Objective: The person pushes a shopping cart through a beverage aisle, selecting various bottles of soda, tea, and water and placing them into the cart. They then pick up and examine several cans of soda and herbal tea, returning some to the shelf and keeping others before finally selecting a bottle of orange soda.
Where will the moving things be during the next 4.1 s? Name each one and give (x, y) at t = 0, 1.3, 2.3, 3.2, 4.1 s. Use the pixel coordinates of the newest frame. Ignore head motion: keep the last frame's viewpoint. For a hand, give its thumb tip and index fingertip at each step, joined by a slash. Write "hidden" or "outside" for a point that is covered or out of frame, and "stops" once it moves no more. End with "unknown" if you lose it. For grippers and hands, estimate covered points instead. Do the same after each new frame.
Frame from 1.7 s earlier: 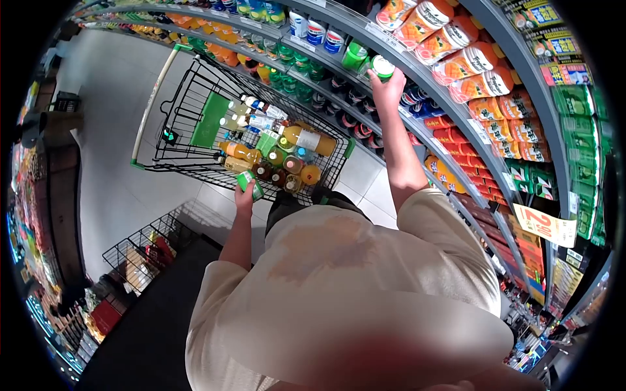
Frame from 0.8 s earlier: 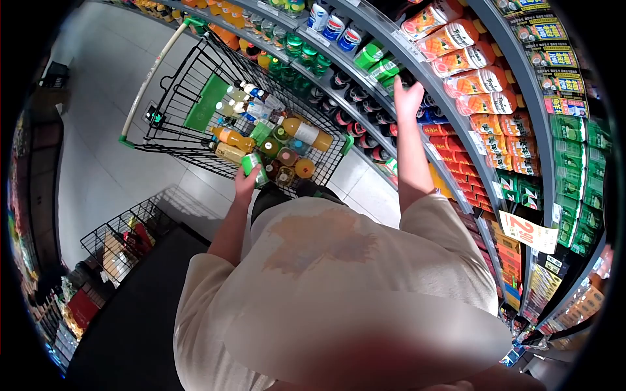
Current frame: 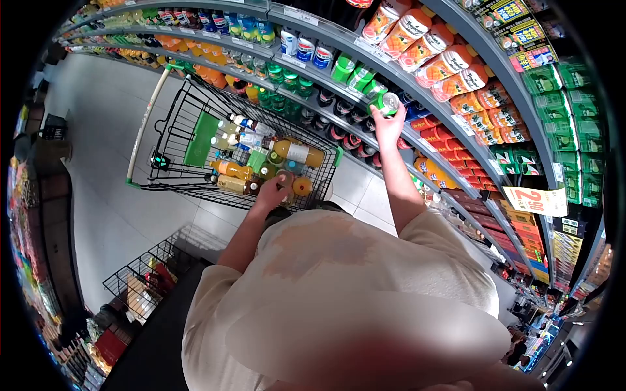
green soda can: (386, 103) (375, 88) stops
wire shopping cart with green trim: (240, 145) (231, 148) (238, 156) (232, 161) (225, 142)
left hand: (290, 190)/(286, 180) (264, 215)/(263, 209) (260, 240)/(255, 234) (235, 281)/(234, 280) (166, 216)/(166, 213)
right hand: (373, 107)/(394, 100) (373, 84)/(389, 83) (319, 188)/(324, 192) (308, 218)/(311, 222) (259, 195)/(262, 193)

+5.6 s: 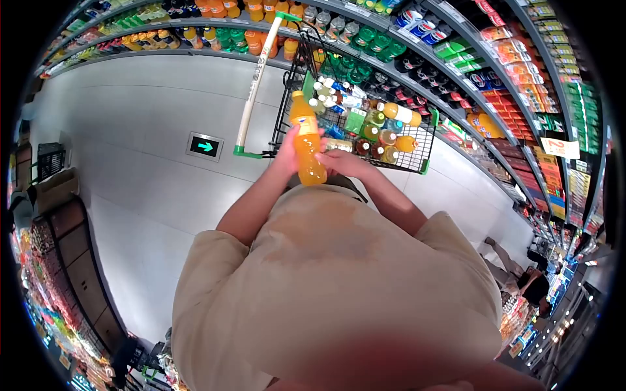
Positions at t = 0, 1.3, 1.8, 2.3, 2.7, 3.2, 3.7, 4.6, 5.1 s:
orange soda bottle with yellow cap: (307, 140) (174, 144) (152, 112) (160, 72) (183, 35) outside outside outside outside
left hand: (294, 125)/(315, 124) (144, 132)/(167, 125) (139, 119)/(137, 108) (147, 84)/(149, 75) (155, 72)/(152, 68) (142, 132)/(143, 135) (136, 100)/(137, 104) (136, 119)/(137, 122) (119, 98)/(118, 102)
right hand: (318, 156)/(319, 167) (189, 126)/(187, 125) (137, 95)/(144, 96) (158, 47)/(162, 47) (183, 29)/(190, 24) outside outside (216, 36)/(222, 34) (195, 75)/(202, 75)

